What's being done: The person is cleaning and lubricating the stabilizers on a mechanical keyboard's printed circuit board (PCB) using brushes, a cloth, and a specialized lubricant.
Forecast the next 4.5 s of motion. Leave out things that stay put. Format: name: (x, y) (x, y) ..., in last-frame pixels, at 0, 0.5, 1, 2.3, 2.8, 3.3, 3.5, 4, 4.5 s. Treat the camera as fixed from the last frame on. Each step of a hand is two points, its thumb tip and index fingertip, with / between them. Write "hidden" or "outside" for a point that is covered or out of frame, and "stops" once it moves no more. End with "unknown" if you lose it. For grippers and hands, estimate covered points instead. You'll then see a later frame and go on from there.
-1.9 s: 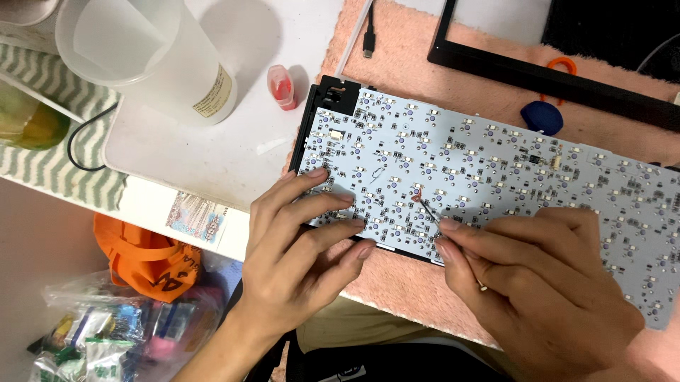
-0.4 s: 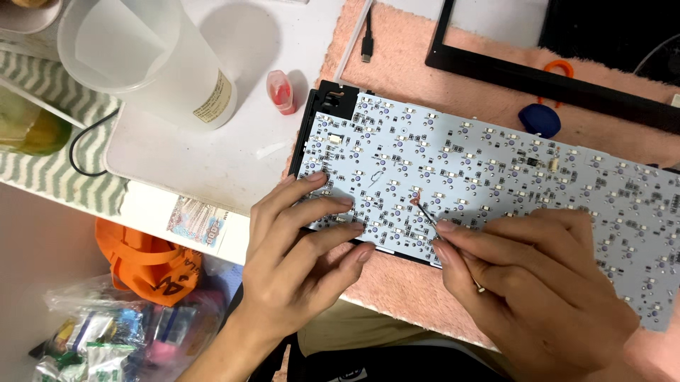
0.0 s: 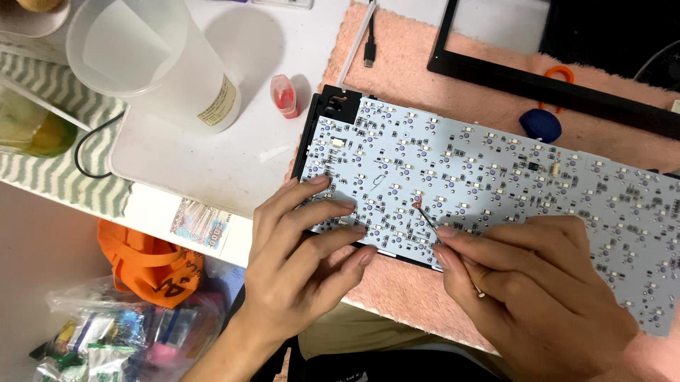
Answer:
right hand: (434, 252)/(473, 290) (432, 255)/(461, 284) (430, 254)/(454, 273) (436, 256)/(459, 276) (438, 252)/(460, 276) (434, 250)/(460, 271) (435, 247)/(453, 257) (434, 233)/(459, 263) (436, 248)/(458, 266)

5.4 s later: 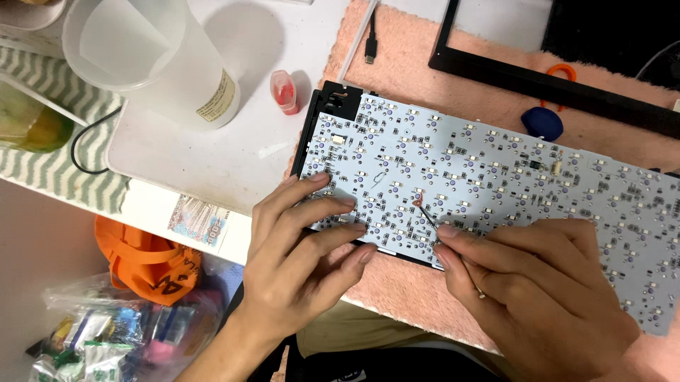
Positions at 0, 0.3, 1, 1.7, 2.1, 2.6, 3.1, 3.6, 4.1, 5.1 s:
thin metal pick tool: (450, 249) (447, 248) (448, 243) (450, 241) (451, 235) (452, 240) stops
right hand: (440, 256)/(463, 282) (434, 251)/(460, 277) (435, 250)/(452, 258) (437, 247)/(457, 259) (436, 234)/(463, 267) (439, 248)/(461, 263) (438, 259)/(462, 272) (430, 253)/(462, 279) (438, 258)/(448, 248) (439, 259)/(450, 255)

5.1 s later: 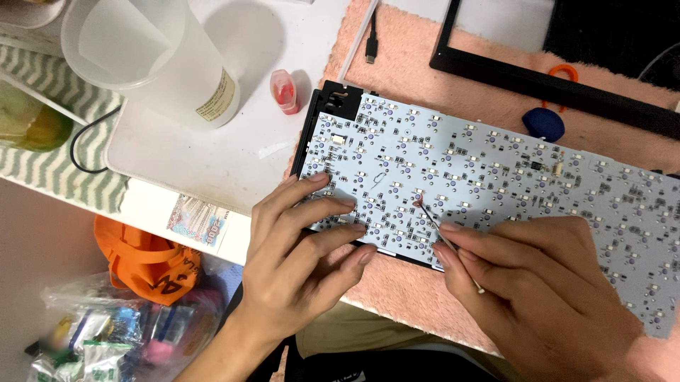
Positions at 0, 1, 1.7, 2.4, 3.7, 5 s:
thin metal pick tool: (450, 246) outside outside (441, 355) (278, 279) (276, 275)
left hand: (371, 247)/(358, 232) (337, 223)/(324, 190) (387, 269)/(381, 246) (284, 268)/(259, 255) (253, 254)/(271, 251) (263, 243)/(279, 239)
right hand: (439, 261)/(450, 257) outside outside (444, 380)/(440, 370) (283, 299)/(275, 283) (272, 295)/(265, 290)

